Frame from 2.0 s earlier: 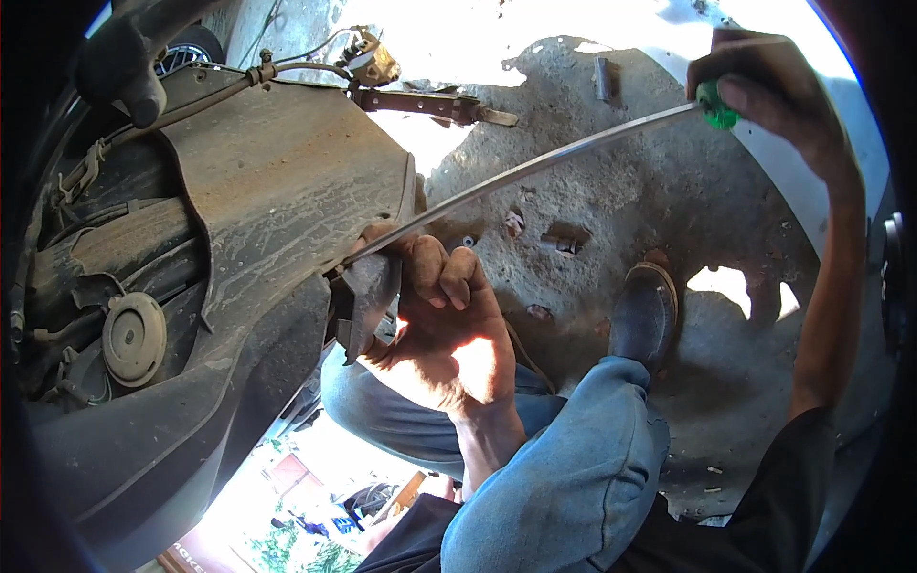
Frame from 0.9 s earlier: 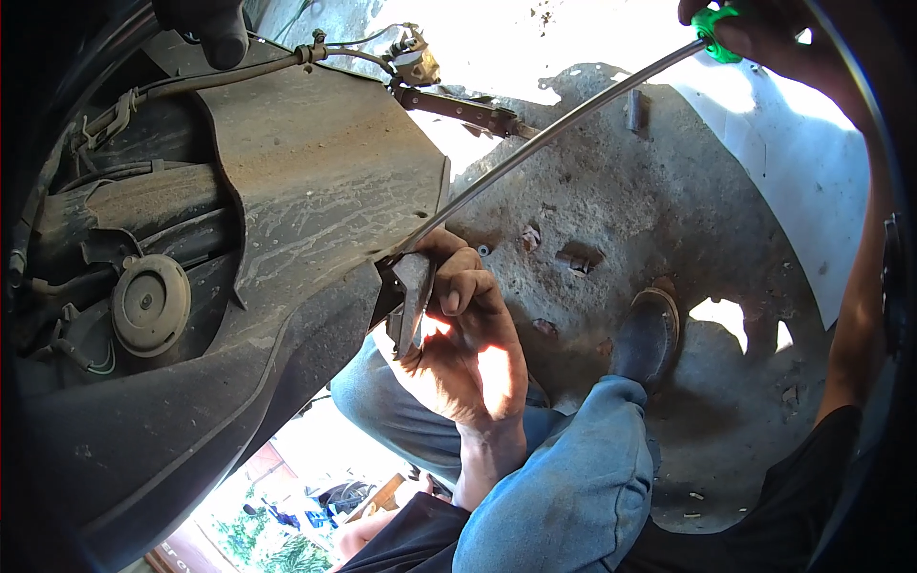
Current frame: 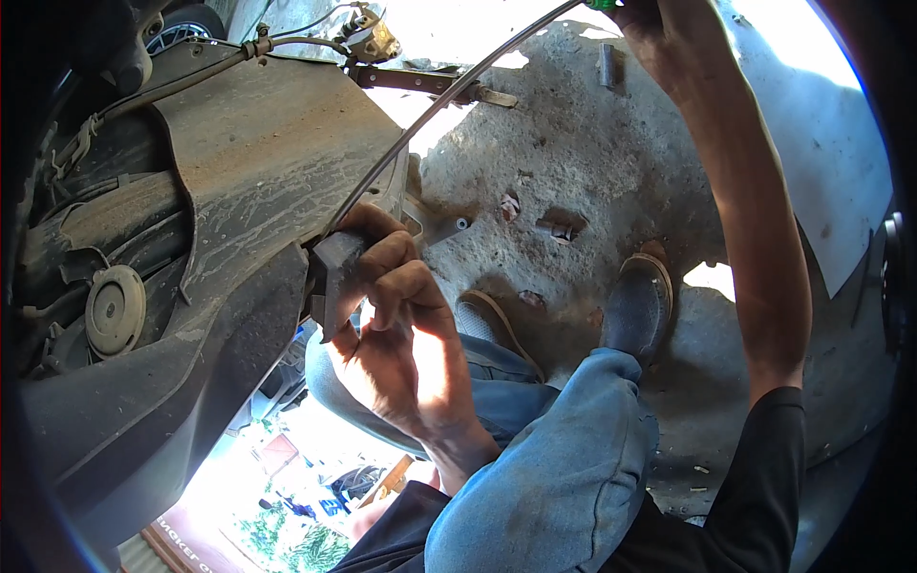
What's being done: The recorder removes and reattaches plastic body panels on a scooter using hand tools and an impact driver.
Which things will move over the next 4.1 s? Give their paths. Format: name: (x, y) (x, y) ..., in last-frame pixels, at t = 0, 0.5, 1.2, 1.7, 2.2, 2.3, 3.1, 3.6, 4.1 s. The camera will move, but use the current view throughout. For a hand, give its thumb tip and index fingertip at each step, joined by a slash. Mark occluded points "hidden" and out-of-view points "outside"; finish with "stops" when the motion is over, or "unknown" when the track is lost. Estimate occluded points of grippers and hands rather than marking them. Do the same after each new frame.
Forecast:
long screwdriver with green and black handle: (466, 80) (441, 74) (439, 80) (455, 87) (471, 96) (481, 96) (503, 70) (495, 70) (464, 72)
dark gray plastic scooter side panel: (341, 272) (343, 268) (349, 268) (351, 266) (360, 261) stops
left hand: (323, 293)/(331, 225) (324, 303)/(363, 227) (327, 300)/(382, 213) (331, 300)/(382, 214) (334, 311)/(386, 272) (333, 312)/(386, 279) (330, 316)/(380, 282) (322, 309)/(380, 278) (334, 314)/(379, 287)

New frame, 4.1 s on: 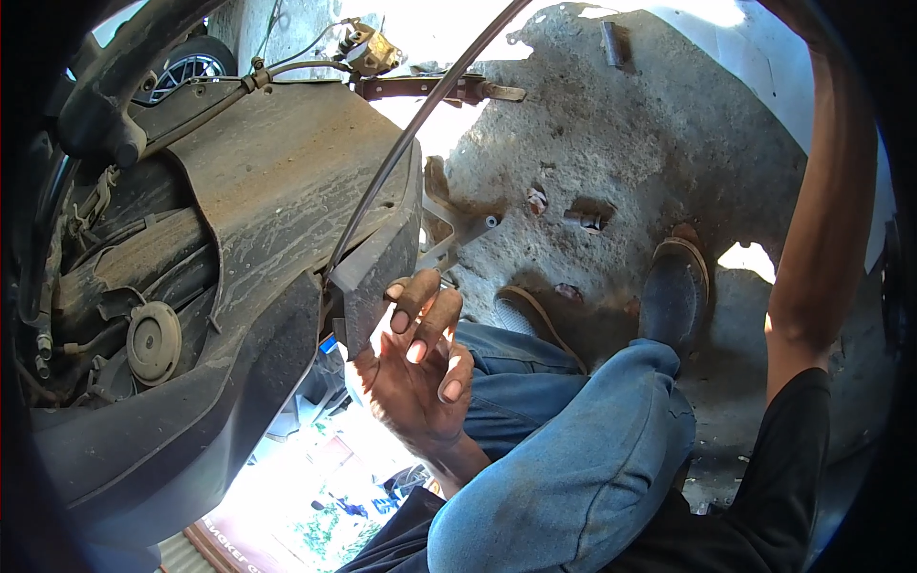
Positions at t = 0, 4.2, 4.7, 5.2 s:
long screwdriver with green and black handle: (451, 79) hidden hidden (460, 108)
left hand: (356, 329)/(396, 300) (333, 369)/(311, 324) (349, 371)/(323, 322) (323, 371)/(313, 328)

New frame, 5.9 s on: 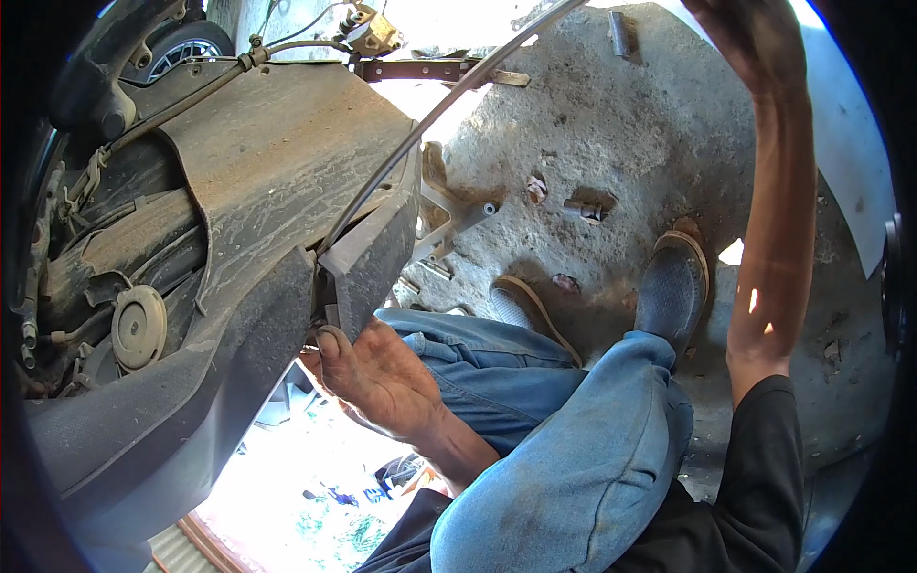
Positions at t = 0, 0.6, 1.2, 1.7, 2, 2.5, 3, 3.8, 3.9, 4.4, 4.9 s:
long screwdriver with green and black handle: (473, 77) (516, 51) (495, 70) (508, 66) (508, 78) (493, 52) (475, 66) (445, 63) (443, 57) (436, 60) (424, 57)
left hand: (320, 359)/(314, 325) (331, 340)/(322, 324) (336, 329)/(322, 313) (333, 342)/(324, 338) (329, 343)/(329, 341) (332, 334)/(329, 332) (333, 342)/(331, 318) (332, 368)/(333, 316) (328, 375)/(334, 306) (329, 335)/(324, 321) (356, 334)/(328, 310)

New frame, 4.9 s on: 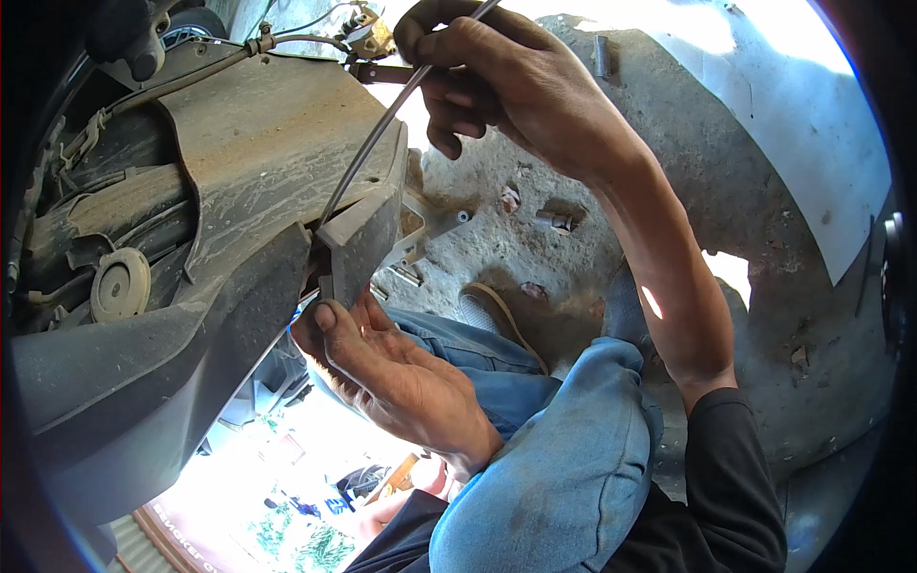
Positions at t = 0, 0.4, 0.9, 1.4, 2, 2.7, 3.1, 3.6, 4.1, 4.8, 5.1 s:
long screwdriver with green and black handle: (437, 56) (441, 62) (451, 73) (453, 78) (461, 81) (466, 83) (467, 84) (680, 141) (665, 172) stops
left hand: (339, 314)/(309, 294) (358, 329)/(323, 299) (316, 339)/(289, 303) (326, 341)/(305, 291) (320, 326)/(306, 288) (318, 322)/(303, 294) (334, 326)/(305, 299) (333, 337)/(304, 311) (357, 317)/(325, 284) (374, 300)/(318, 282) (333, 346)/(339, 284)
right hand: (434, 10)/(395, 53) (440, 16)/(413, 54) (456, 36)/(427, 67) (461, 54)/(425, 81) (463, 51)/(415, 89) (456, 73)/(415, 90) (469, 69)/(430, 92) (666, 150)/(649, 142) (599, 188)/(616, 145) (332, 251)/(332, 223) (339, 246)/(332, 221)

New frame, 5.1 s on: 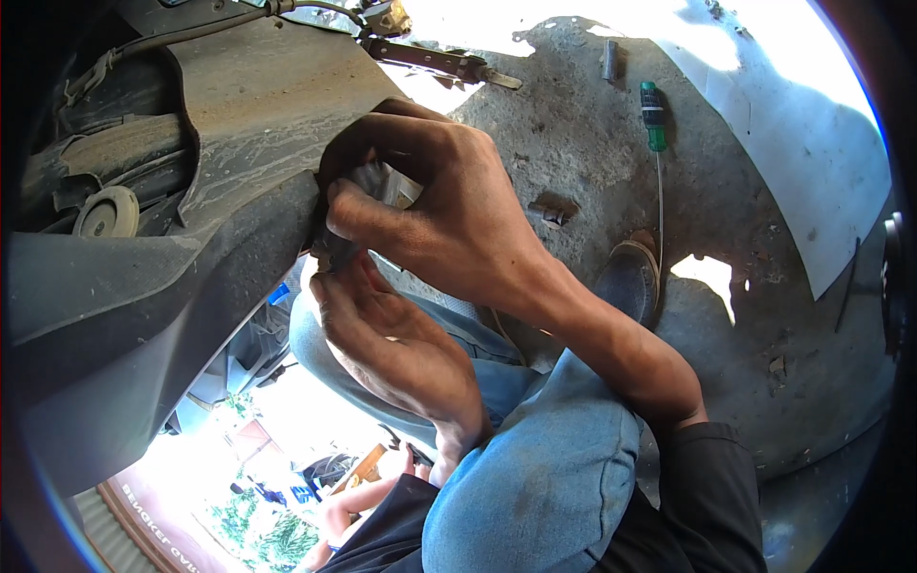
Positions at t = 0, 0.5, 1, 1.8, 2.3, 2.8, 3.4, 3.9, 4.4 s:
dark gray plastic scooter side panel: (361, 189) (349, 205) (351, 208) (350, 211) (351, 213) (355, 201) (356, 202) (368, 201) (386, 190)
left hand: (326, 310)/(336, 248) (322, 283)/(335, 240) (324, 237)/(335, 204) (329, 235)/(339, 208) (345, 255)/(336, 210) (334, 250)/(335, 223) (421, 285)/(362, 239) (448, 297)/(361, 235) (475, 299)/(377, 228)
right hand: (347, 202)/(340, 178) (351, 203)/(354, 174) (363, 190)/(353, 175) (356, 209)/(351, 166) (359, 211)/(355, 171) (363, 193)/(352, 165) (360, 181)/(358, 166) (366, 168)/(356, 156) (381, 160)/(363, 108)

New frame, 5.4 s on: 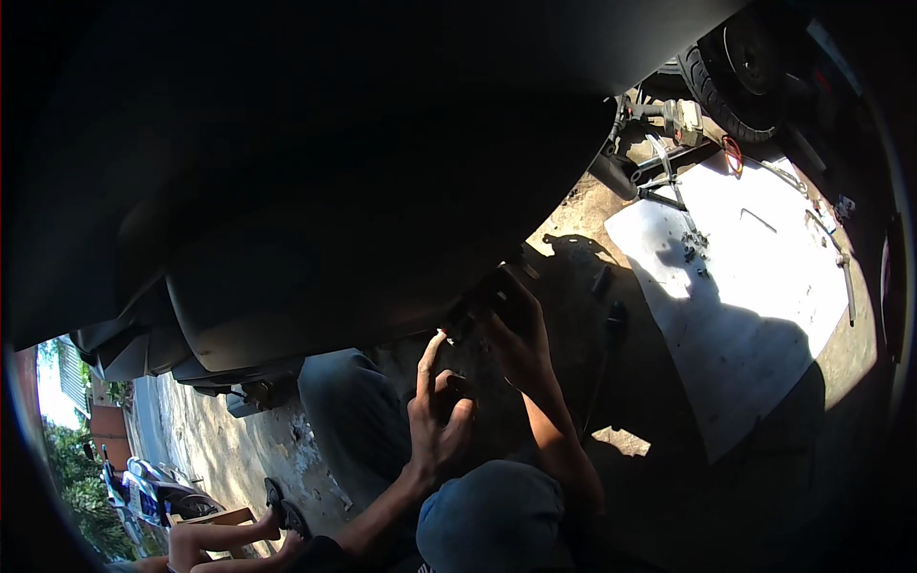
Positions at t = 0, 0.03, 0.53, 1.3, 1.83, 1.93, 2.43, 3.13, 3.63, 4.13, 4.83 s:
dark gray plastic scooter side panel: (470, 308) (470, 308) (457, 302) (459, 322) hidden hidden hidden (419, 329) (417, 329) (387, 338) (382, 339)
left hand: (464, 406)/(433, 337) (463, 406)/(432, 337) (403, 396)/(409, 364) (280, 285)/(294, 264) (297, 301)/(310, 286) (291, 305)/(303, 290) (284, 298)/(296, 282) (355, 346)/(364, 313) (390, 353)/(371, 312) (396, 337)/(374, 308) (394, 335)/(355, 309)
right hand: (472, 306)/(469, 290) (471, 307)/(468, 290) (476, 294)/(474, 272) (477, 331)/(501, 270) unknown

